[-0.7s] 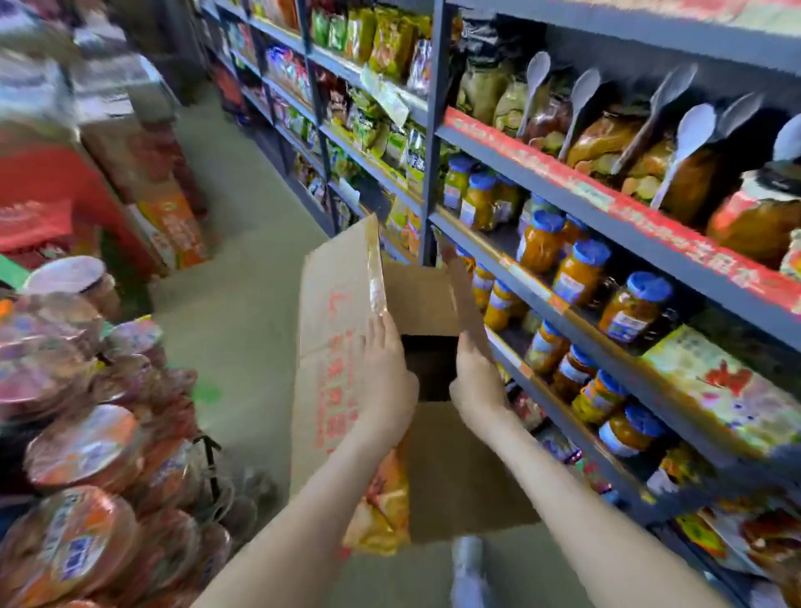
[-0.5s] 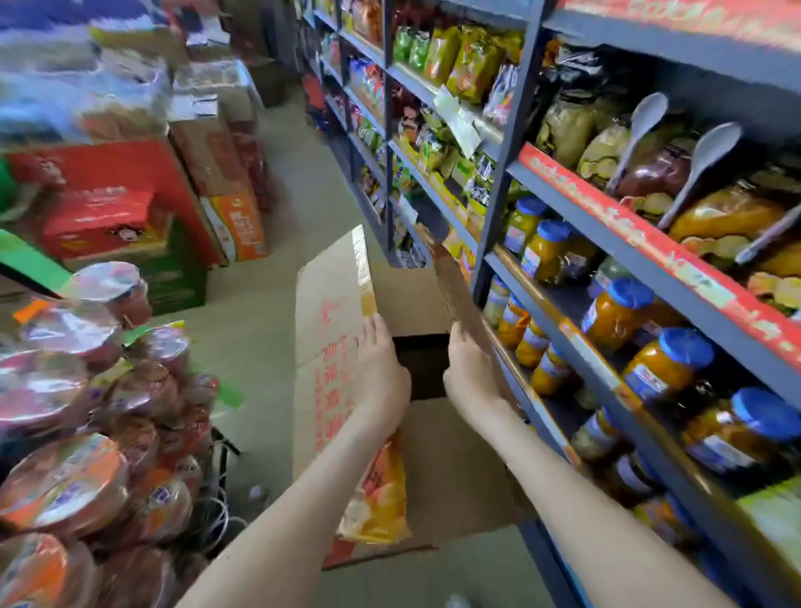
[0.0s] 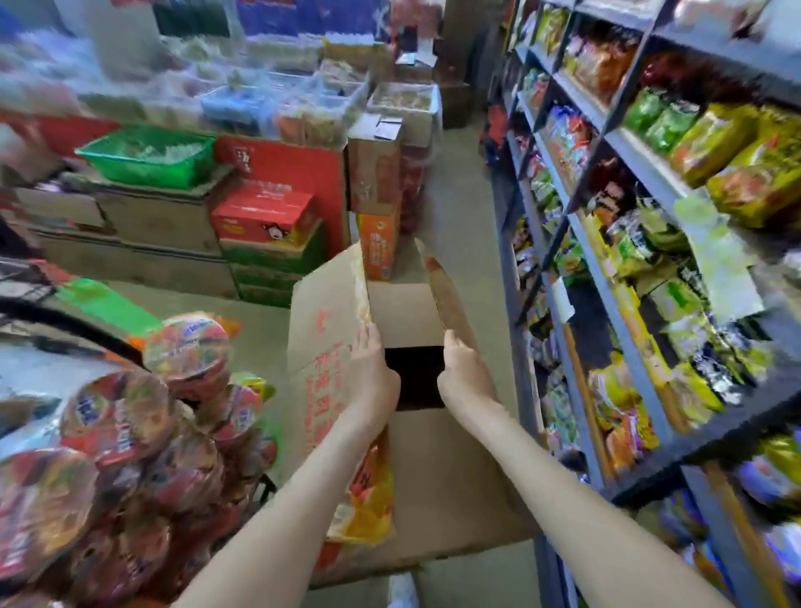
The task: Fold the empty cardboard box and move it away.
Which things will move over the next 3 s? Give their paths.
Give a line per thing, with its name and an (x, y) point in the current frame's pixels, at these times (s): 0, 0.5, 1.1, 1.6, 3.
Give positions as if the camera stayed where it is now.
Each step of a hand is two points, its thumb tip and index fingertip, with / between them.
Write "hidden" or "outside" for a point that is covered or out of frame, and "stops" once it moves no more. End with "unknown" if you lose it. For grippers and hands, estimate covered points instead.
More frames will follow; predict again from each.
brown cardboard box with red print: (407, 414) (338, 250) (277, 184) (277, 156) (282, 168)
left hand: (367, 370)/(361, 315) (320, 226)/(308, 202) (266, 171)/(246, 160) (270, 151)/(250, 141) (277, 181)/(272, 155)
right hand: (465, 368)/(456, 322) (365, 212)/(357, 200) (293, 151)/(279, 145) (294, 140)/(279, 131) (299, 162)/(281, 155)

